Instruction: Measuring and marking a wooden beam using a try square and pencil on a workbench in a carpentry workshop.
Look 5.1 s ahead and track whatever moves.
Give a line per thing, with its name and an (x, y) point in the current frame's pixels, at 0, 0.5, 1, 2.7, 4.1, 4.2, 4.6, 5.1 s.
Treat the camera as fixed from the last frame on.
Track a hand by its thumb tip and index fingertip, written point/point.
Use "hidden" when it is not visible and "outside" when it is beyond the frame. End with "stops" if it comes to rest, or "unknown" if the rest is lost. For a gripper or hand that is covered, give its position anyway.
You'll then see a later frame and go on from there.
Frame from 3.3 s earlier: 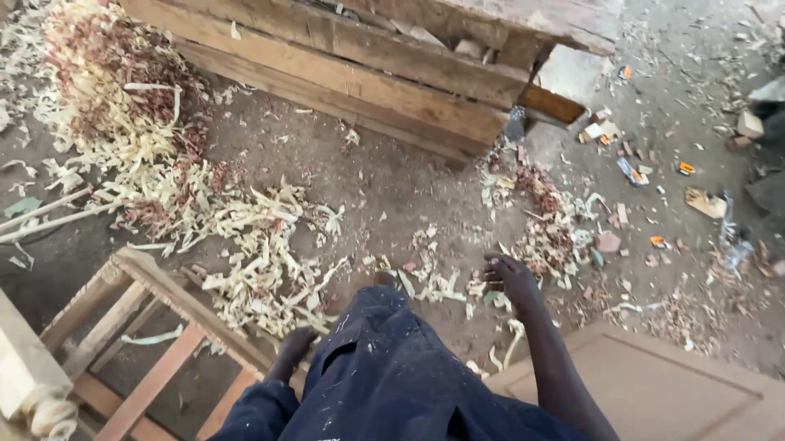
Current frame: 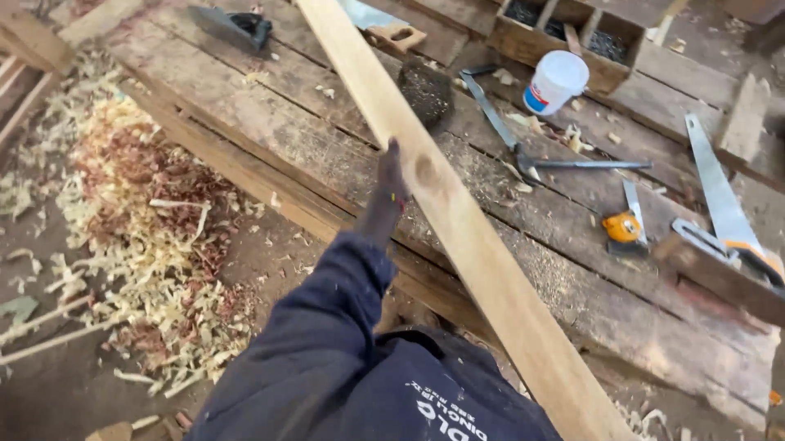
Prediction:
long grooved wooden beam: (451, 214) (416, 241) (432, 259) (623, 211) (515, 245) (513, 234) (534, 235) (534, 235)
try square with dark handle: (633, 218) (633, 218) (633, 218) (663, 225) (675, 261) (693, 261) (673, 291) (644, 300)
silver pencil: hidden hidden hidden hidden (674, 352) (673, 342) (705, 369) (716, 361)
left hand: (393, 138)/(410, 142) (378, 228)/(412, 224) (358, 227)/(392, 212) (639, 262)/(639, 248) (681, 263)/(675, 253) (694, 276)/(677, 265) (649, 300)/(662, 272) (616, 305)/(630, 300)

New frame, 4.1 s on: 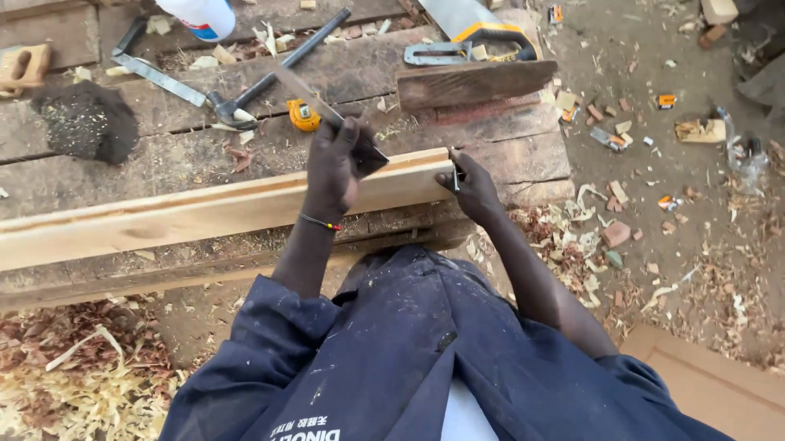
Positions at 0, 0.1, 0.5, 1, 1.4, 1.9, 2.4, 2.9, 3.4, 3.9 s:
long grooved wooden beam: (215, 216) (212, 204) (239, 185) stops
try square with dark handle: (337, 123) (344, 113) (388, 138) (393, 156) (394, 157) (393, 160) (393, 159) stops
silver pencil: (455, 179) (455, 168) (482, 176) (473, 168) (469, 166) (477, 155) (469, 155) (468, 155) (468, 153) (455, 187)
left hand: (352, 116)/(353, 106) (371, 120)/(362, 117) (391, 156)/(387, 120) (395, 172)/(401, 158) stops
right hand: (432, 173)/(442, 154) (430, 168)/(442, 155) (471, 165)/(467, 152) (459, 160)/(453, 141) (455, 159)/(451, 141) (450, 156)/(447, 149) (445, 164)/(440, 157) (447, 162)/(441, 157) (447, 161)/(440, 156) (445, 175)/(439, 165)

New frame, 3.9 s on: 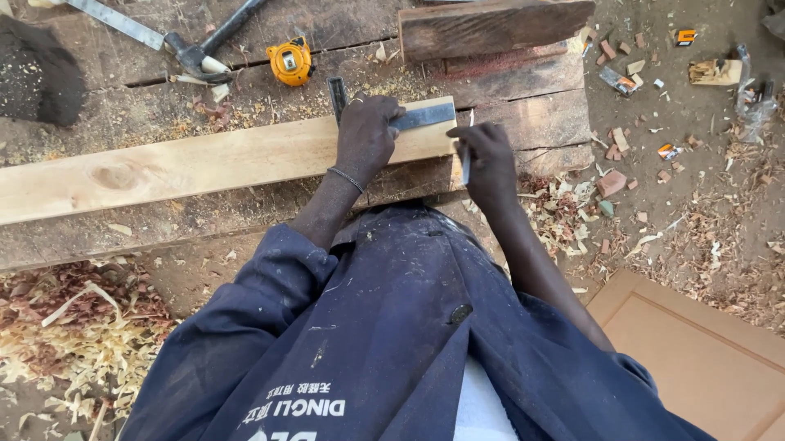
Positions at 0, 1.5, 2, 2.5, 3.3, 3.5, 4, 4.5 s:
long grooved wooden beam: (218, 160) (218, 160) (218, 160) (236, 175) (242, 172) stops
try square with dark handle: (392, 119) (404, 127) (423, 137) (431, 145) (438, 145) stops
silver pencil: (466, 159) (506, 178) (462, 183) (468, 185) (471, 188) stops
left hand: (397, 131)/(403, 117) (414, 145)/(402, 128) (429, 126)/(405, 102) (433, 188)/(437, 127) (419, 202)/(441, 159) stops
right hand: (455, 144)/(449, 133) (489, 144)/(475, 155) (432, 181)/(427, 187) (437, 184)/(432, 189) (443, 185)/(437, 194) stops

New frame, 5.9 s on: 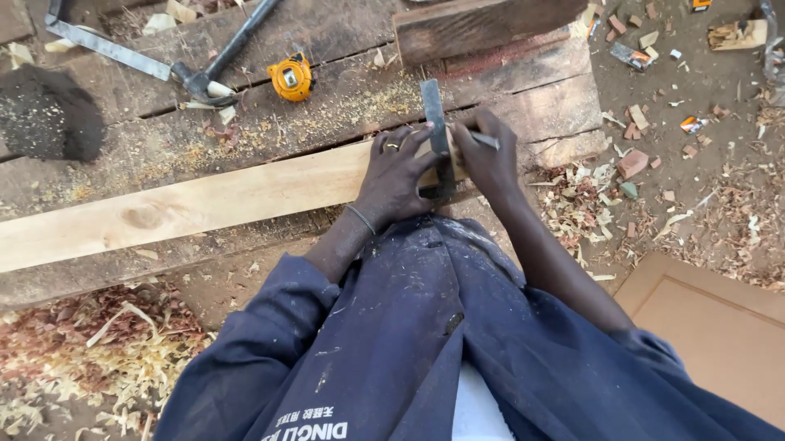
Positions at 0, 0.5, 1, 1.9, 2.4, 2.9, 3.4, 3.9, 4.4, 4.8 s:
long grooved wooden beam: (228, 198) (228, 198) (228, 198) (246, 192) (230, 191) (223, 186) (237, 173) stops
try square with dark handle: (438, 141) (441, 136) (442, 136) (502, 140) (437, 132) (438, 125) (447, 127) stops
silver pencil: (481, 138) (477, 125) (471, 177) (535, 191) (472, 182) (471, 186) (475, 191) (475, 192) (484, 198) (499, 169)
left hand: (433, 201)/(443, 152) (435, 202)/(436, 155) (434, 199)/(443, 143) (423, 179)/(430, 139) (426, 168)/(421, 123) (424, 202)/(447, 165) (425, 197)/(449, 168) (427, 197)/(451, 167) (425, 198)/(451, 166) (427, 196)/(450, 159)
right hand: (458, 123)/(461, 130) (452, 123)/(453, 127) (451, 182)/(445, 191) (509, 183)/(495, 189) (443, 177)/(434, 183) (441, 181)/(435, 191) (449, 185)/(445, 196) (450, 185)/(448, 198) (463, 180)/(456, 192) (479, 147)/(482, 154)

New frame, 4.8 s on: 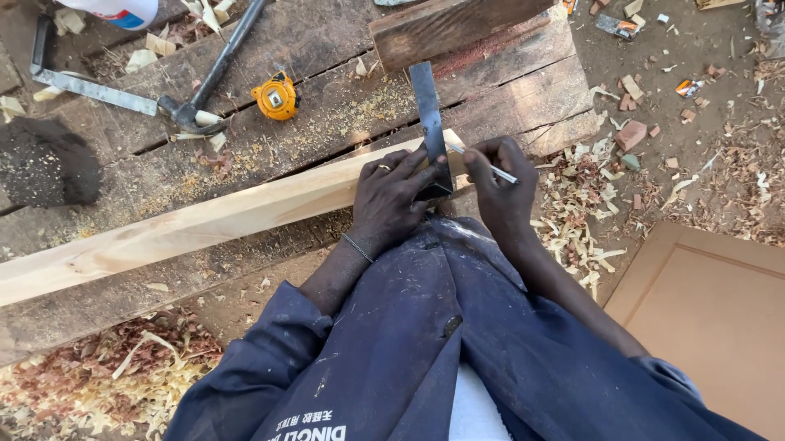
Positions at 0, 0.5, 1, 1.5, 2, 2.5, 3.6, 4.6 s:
try square with dark handle: (433, 132) (428, 130) (430, 124) (429, 128) (427, 122) (510, 145) (424, 127) (425, 123)
silver pencil: (491, 168) (483, 175) (476, 184) (504, 211) (496, 195) (488, 202) (457, 164) (460, 165)
left hand: (424, 202)/(441, 163) (419, 200)/(438, 161) (419, 194)/(437, 155) (418, 193)/(438, 153) (419, 191)/(436, 154) (426, 169)/(421, 143) (431, 186)/(422, 134) (425, 178)/(438, 143)
right hand: (468, 149)/(472, 155) (465, 162)/(472, 158) (457, 174)/(466, 171) (474, 184)/(480, 186) (474, 179)/(465, 191) (501, 167)/(483, 165) (445, 161)/(439, 173) (436, 158)/(437, 175)

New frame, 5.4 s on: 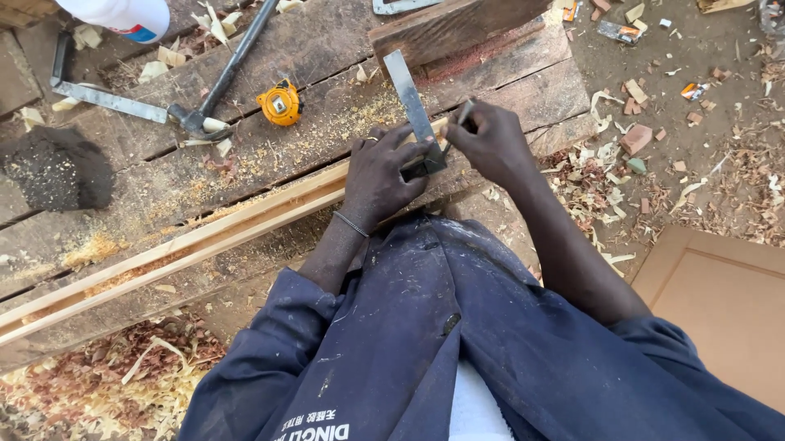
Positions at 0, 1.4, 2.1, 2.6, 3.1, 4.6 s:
long grooved wooden beam: (227, 229) (225, 233) (229, 228) (231, 235) (245, 259) (245, 245)
try square with dark handle: (418, 120) (419, 121) (418, 117) (507, 121) (517, 140) (427, 146)
silver pencil: (460, 120) (479, 151) (482, 173) (537, 167) (549, 185) (466, 181)
left hand: (429, 181)/(433, 148) (426, 182)/(430, 148) (429, 184)/(430, 151) (399, 185)/(401, 130) (412, 215)/(422, 168) (431, 203)/(440, 155)
right hand: (446, 126)/(456, 134) (458, 149)/(464, 150) (466, 165)/(458, 184) (518, 155)/(505, 162) (529, 173)/(515, 173) (444, 178)/(440, 193)

